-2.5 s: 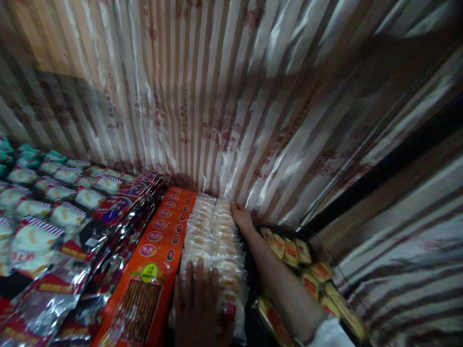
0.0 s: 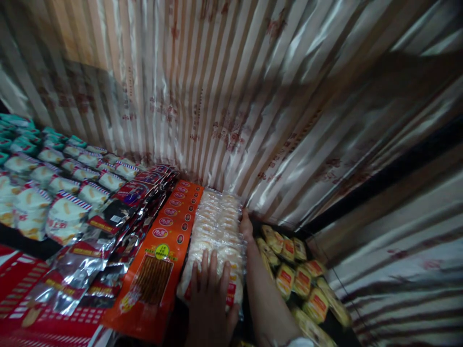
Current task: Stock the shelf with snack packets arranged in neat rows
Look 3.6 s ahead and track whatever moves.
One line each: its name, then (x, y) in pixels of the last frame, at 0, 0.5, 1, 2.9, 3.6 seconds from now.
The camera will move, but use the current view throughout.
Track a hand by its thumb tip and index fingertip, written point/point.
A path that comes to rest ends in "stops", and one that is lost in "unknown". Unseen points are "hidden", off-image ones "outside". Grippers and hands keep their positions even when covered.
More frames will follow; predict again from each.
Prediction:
left hand: (235, 298)/(230, 265) (224, 292)/(221, 258) (228, 296)/(222, 259) unknown

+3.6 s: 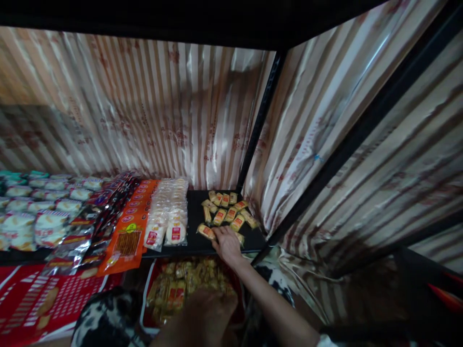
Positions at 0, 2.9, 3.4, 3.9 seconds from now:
yellow snack packet with red label: (206, 231) (193, 184) stops
right hand: (214, 240)/(211, 231) (197, 187)/(196, 188) (212, 194)/(214, 192) (216, 195)/(217, 190)

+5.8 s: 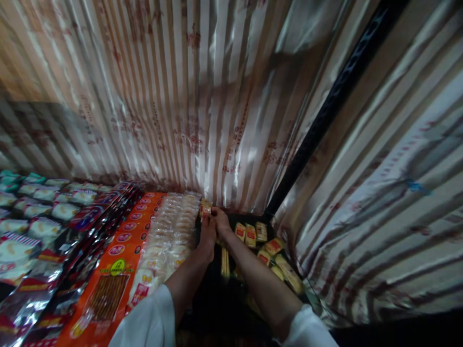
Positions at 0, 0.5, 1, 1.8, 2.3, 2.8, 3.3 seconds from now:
yellow snack packet with red label: hidden hidden (228, 246) (223, 260) (222, 254) (221, 248) (218, 245)
left hand: (213, 220)/(212, 213) (210, 216)/(208, 211) (215, 234)/(212, 228) (220, 264)/(220, 258) (215, 252)/(220, 250) (211, 256)/(214, 254) (207, 245)/(219, 252)

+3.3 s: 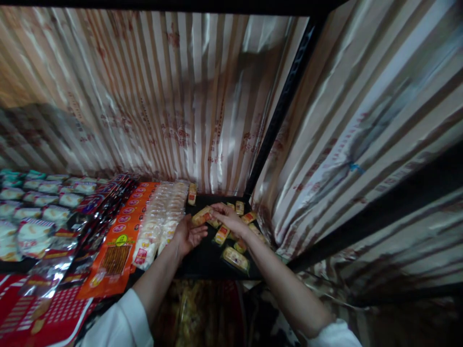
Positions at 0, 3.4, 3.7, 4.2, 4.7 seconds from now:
yellow snack packet with red label: (201, 216) (190, 198) stops
left hand: (193, 217)/(202, 221) (206, 218)/(209, 217) (203, 222)/(207, 220) (206, 235)/(202, 224) (206, 233)/(203, 230)
right hand: (210, 212)/(208, 209) (212, 220)/(212, 219) (209, 229)/(206, 223) (211, 226)/(206, 225) (211, 210)/(211, 217)

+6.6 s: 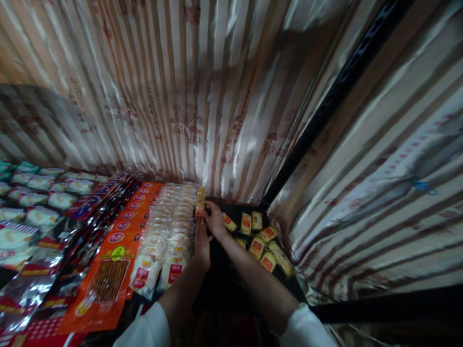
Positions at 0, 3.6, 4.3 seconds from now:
yellow snack packet with red label: (200, 209) (200, 221) (200, 221)
yellow snack packet with red label: (237, 260) (237, 260) (222, 261)
left hand: (203, 224)/(202, 215) (228, 267)/(222, 253) (215, 259)/(206, 248)
right hand: (205, 212)/(204, 203) (243, 246)/(238, 243) (237, 269)/(237, 262)

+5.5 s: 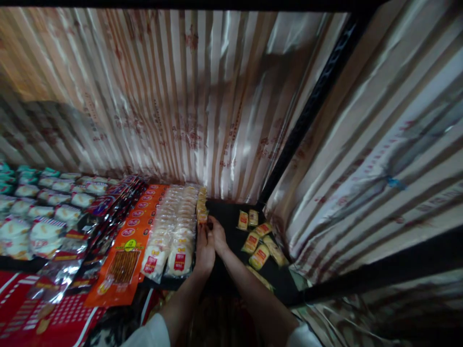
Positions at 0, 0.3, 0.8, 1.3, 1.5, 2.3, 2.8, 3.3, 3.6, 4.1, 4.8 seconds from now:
yellow snack packet with printed back: (260, 279) (260, 279) (260, 279) (260, 279) (260, 279) (260, 279) (256, 279) (252, 279) (249, 283) (241, 298) (246, 302)
left hand: (209, 233)/(205, 224) (206, 231)/(202, 222) (206, 231)/(202, 223) (209, 245)/(207, 236) (204, 255)/(208, 242) (194, 252)/(192, 239) (191, 253)/(191, 236) (222, 281)/(227, 269) (230, 297)/(234, 277) (225, 305)/(232, 283) (235, 300)/(234, 290)
right hand: (205, 226)/(204, 217) (203, 223)/(201, 211) (206, 227)/(206, 215) (210, 232)/(208, 220) (214, 230)/(210, 220) (166, 208)/(170, 200) (179, 207)/(180, 198) (262, 287)/(257, 277) (259, 296)/(255, 279) (254, 316)/(246, 289) (259, 316)/(248, 301)

